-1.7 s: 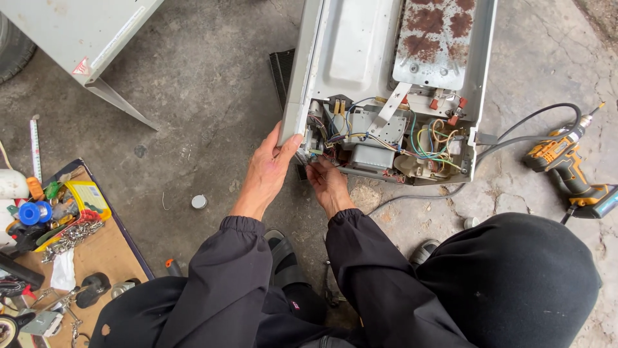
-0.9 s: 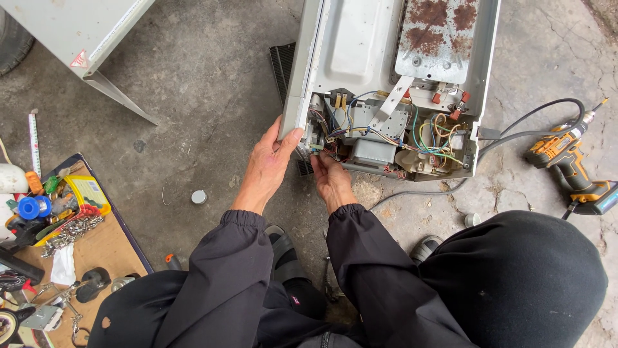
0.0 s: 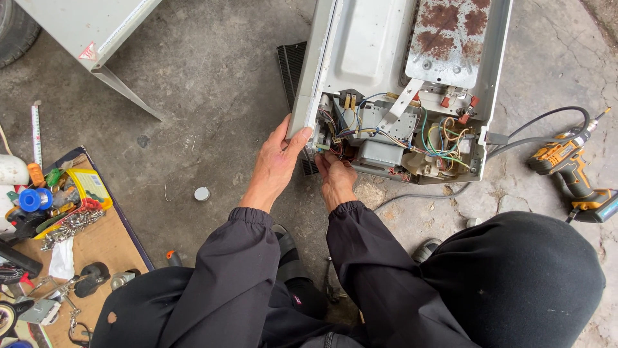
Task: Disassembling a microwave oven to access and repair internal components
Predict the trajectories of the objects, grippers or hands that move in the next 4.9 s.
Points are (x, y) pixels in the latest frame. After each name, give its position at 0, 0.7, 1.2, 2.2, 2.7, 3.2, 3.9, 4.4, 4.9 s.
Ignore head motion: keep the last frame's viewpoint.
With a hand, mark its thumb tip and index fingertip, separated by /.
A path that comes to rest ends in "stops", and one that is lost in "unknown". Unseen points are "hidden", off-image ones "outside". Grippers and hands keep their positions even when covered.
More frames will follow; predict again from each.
opened microwave oven chassis: (406, 66) (406, 66) (406, 67) (400, 66) (374, 78) (362, 59) (404, 66) (398, 64) (396, 63)
left hand: (313, 127)/(293, 114) (313, 127)/(293, 116) (310, 127)/(291, 116) (305, 126)/(298, 111) (295, 122)/(284, 117) (321, 114)/(314, 125) (289, 106)/(281, 116) (295, 106)/(281, 118) (298, 106)/(284, 117)
right hand: (327, 152)/(332, 153) (326, 152)/(334, 152) (325, 151)/(337, 152) (330, 150)/(330, 155) (315, 152)/(318, 151) (463, 163)/(457, 173) (479, 180)/(470, 155) (502, 144)/(479, 145) (478, 132)/(467, 136)

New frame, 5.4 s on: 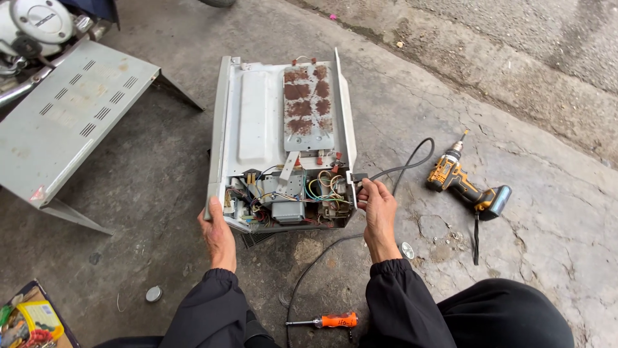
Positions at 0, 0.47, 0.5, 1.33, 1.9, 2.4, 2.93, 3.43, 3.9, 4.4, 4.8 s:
left hand: (215, 198)/(213, 207) (215, 198)/(214, 206) (215, 198)/(213, 205) (211, 203)/(212, 204) (212, 202)/(216, 204) (210, 210)/(210, 204) (223, 226)/(204, 208) (204, 222)/(204, 214) (200, 219)/(202, 215) (249, 210)/(249, 202) (68, 337)/(52, 313)
right hand: (364, 181)/(364, 182) (364, 181)/(363, 186) (364, 181)/(363, 186) (365, 180)/(363, 186) (371, 178)/(371, 185) (373, 178)/(373, 183) (372, 182)/(373, 190) (370, 184)/(370, 190) (468, 180)/(472, 168) unknown

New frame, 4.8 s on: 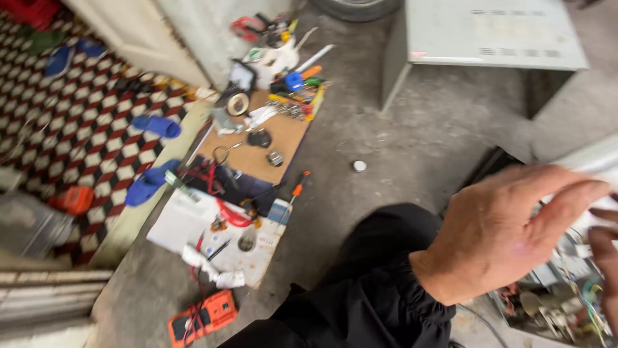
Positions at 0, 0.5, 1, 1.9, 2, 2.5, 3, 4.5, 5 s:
white tissue: (212, 268) (212, 268) (211, 268) (415, 120) (461, 121) (567, 121) outside (573, 171) (575, 167)
left hand: (585, 199)/(595, 178) (279, 205)/(277, 192) (223, 270)/(219, 279) (419, 130)/(423, 116) (460, 122)/(465, 104) (556, 122)/(554, 116) (602, 181)/outside (558, 182)/(553, 178) (561, 184)/(531, 195)

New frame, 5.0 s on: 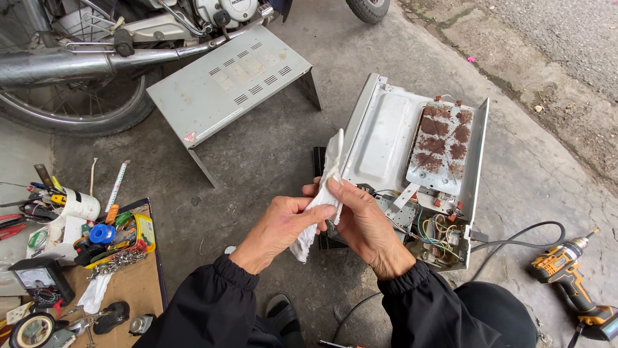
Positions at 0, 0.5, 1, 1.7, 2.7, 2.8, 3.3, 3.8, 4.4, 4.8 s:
white tissue: (323, 196) (321, 203) (262, 189) (320, 240) (330, 200) (331, 199) (333, 183) (343, 213) (330, 208) (340, 185)
strip of white tissue: hidden hidden (319, 252) (322, 306) stops
left hand: (331, 208)/(326, 227) (330, 211)/(324, 229) (256, 169)/(270, 166) (318, 250)/(333, 216) (289, 239)/(288, 207) (287, 239)/(286, 207) (284, 238)/(282, 211) (287, 239)/(285, 214) stops
right hand: (327, 181)/(313, 180) (330, 179)/(317, 178) (328, 276)/(333, 246) (323, 243)/(317, 245) (326, 214)/(328, 209) (329, 213)/(329, 210) (340, 187)/(339, 187) (343, 217)/(348, 209) (328, 212)/(332, 210) (338, 191)/(340, 190)

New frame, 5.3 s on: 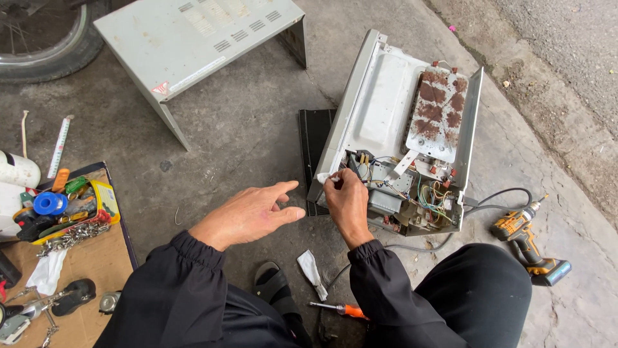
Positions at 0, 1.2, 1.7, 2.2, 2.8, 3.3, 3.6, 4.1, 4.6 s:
white tissue: (326, 178) (314, 193) (334, 209) (320, 225) (329, 183) (336, 160) (344, 132) (338, 147) (338, 146)
left hand: (303, 209)/(293, 183) (305, 210)/(293, 185) (309, 216)/(324, 193) (311, 221)/(308, 229) (294, 213)/(284, 198) (305, 212)/(299, 195) (307, 210)/(307, 195) (308, 179)/(306, 168) (335, 149)/(328, 145)
right hand: (328, 185)/(330, 183) (321, 194)/(317, 197) (339, 215)/(337, 207) (313, 232)/(310, 226) (329, 183)/(332, 179) (335, 168)/(337, 167) (347, 129)/(348, 132) (342, 154)/(339, 150) (341, 154)/(341, 154)

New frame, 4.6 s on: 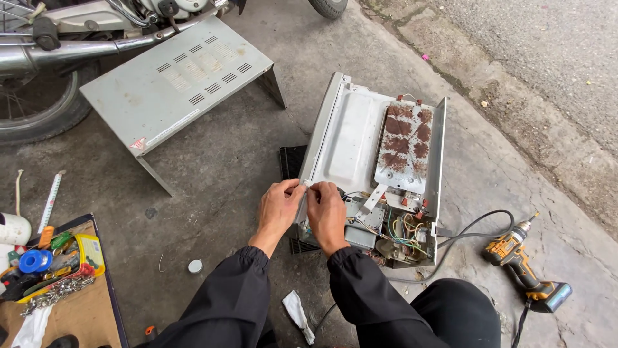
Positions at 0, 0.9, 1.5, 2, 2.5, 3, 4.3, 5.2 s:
white tissue: (307, 185) (304, 187) (300, 186) (307, 160) (307, 163) (307, 167) (324, 126) (346, 92)
left hand: (305, 189)/(299, 184) (307, 191)/(304, 184) (300, 188)/(298, 183) (305, 162)/(307, 165) (310, 151)/(310, 148) (306, 169)/(306, 166) (319, 127)/(317, 132) (343, 93)/(341, 95)
right hand: (309, 193)/(310, 193) (420, 171)/(430, 144) (424, 173)/(437, 142) (431, 176)/(443, 142) (406, 175)/(418, 146) (403, 183)/(414, 152) (394, 201)/(406, 165) (388, 190)/(402, 157)

